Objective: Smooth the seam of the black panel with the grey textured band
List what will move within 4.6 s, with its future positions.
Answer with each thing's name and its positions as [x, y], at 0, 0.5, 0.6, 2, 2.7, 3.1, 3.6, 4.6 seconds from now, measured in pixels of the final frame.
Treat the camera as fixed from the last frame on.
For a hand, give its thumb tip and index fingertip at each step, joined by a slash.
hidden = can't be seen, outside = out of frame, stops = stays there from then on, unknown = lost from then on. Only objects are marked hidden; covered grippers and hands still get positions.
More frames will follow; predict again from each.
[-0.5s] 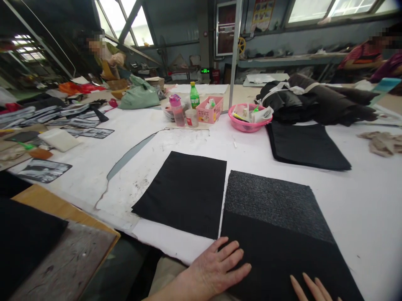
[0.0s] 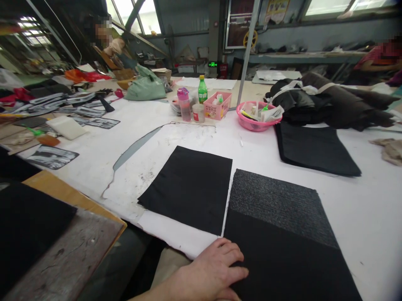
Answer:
left hand: outside/[249, 275] [246, 283]/[246, 280] [246, 280]/[247, 279] [244, 220]/[242, 219] [243, 224]/[240, 221] [244, 223]/[240, 222] [245, 225]/[240, 221] [234, 214]/[236, 217]

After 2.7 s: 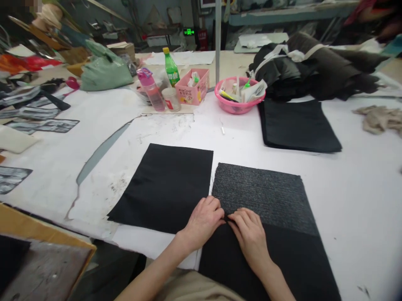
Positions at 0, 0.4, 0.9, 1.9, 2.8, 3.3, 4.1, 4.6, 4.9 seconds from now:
left hand: [225, 222]/[222, 219] [226, 221]/[222, 221] [227, 223]/[221, 220] [215, 214]/[217, 216] [215, 215]/[218, 214] [214, 217]/[217, 215] [211, 217]/[214, 213] [217, 223]/[223, 213] [215, 224]/[221, 214]
right hand: [234, 220]/[231, 220] [269, 227]/[278, 229] [309, 233]/[312, 228] [236, 219]/[227, 215] [236, 219]/[225, 215] [237, 218]/[224, 215] [236, 218]/[223, 213] [234, 217]/[222, 213] [238, 220]/[227, 215]

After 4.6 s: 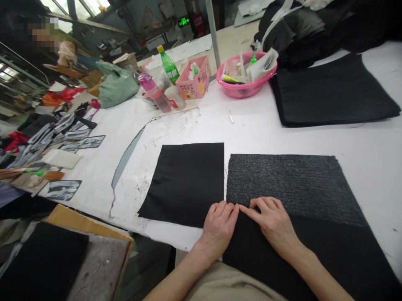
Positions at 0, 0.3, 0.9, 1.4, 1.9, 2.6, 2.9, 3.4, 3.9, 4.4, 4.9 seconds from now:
left hand: [236, 216]/[240, 206] [233, 217]/[239, 206] [233, 217]/[243, 206] [244, 220]/[250, 209] [247, 220]/[255, 209] [256, 222]/[267, 211] [261, 222]/[275, 213] [269, 223]/[283, 214] [277, 226]/[290, 215] [285, 228]/[300, 218] [292, 228]/[307, 220]
right hand: [253, 210]/[240, 205] [258, 212]/[245, 207] [267, 213]/[256, 210] [268, 214]/[256, 210] [276, 216]/[264, 211] [294, 220]/[279, 214] [302, 220]/[285, 215] [312, 222]/[294, 217] [317, 225]/[299, 218] [328, 228]/[309, 220] [342, 230]/[322, 223]

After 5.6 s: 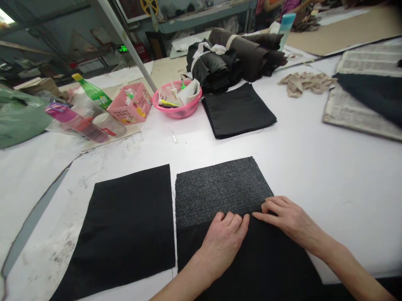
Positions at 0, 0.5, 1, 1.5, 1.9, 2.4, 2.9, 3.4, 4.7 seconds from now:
left hand: [240, 231]/[249, 217] [245, 231]/[253, 216] [250, 229]/[256, 216] [257, 228]/[258, 218] [256, 227]/[259, 217] [260, 227]/[262, 220] [264, 225]/[267, 218] [264, 226]/[269, 213] [265, 227]/[271, 212]
right hand: [266, 217]/[255, 215] [273, 216]/[258, 214] [279, 214]/[264, 211] [278, 214]/[265, 212] [286, 213]/[272, 211] [286, 214]/[271, 211] [291, 211]/[277, 209] [289, 212]/[280, 206] [286, 210]/[278, 211]

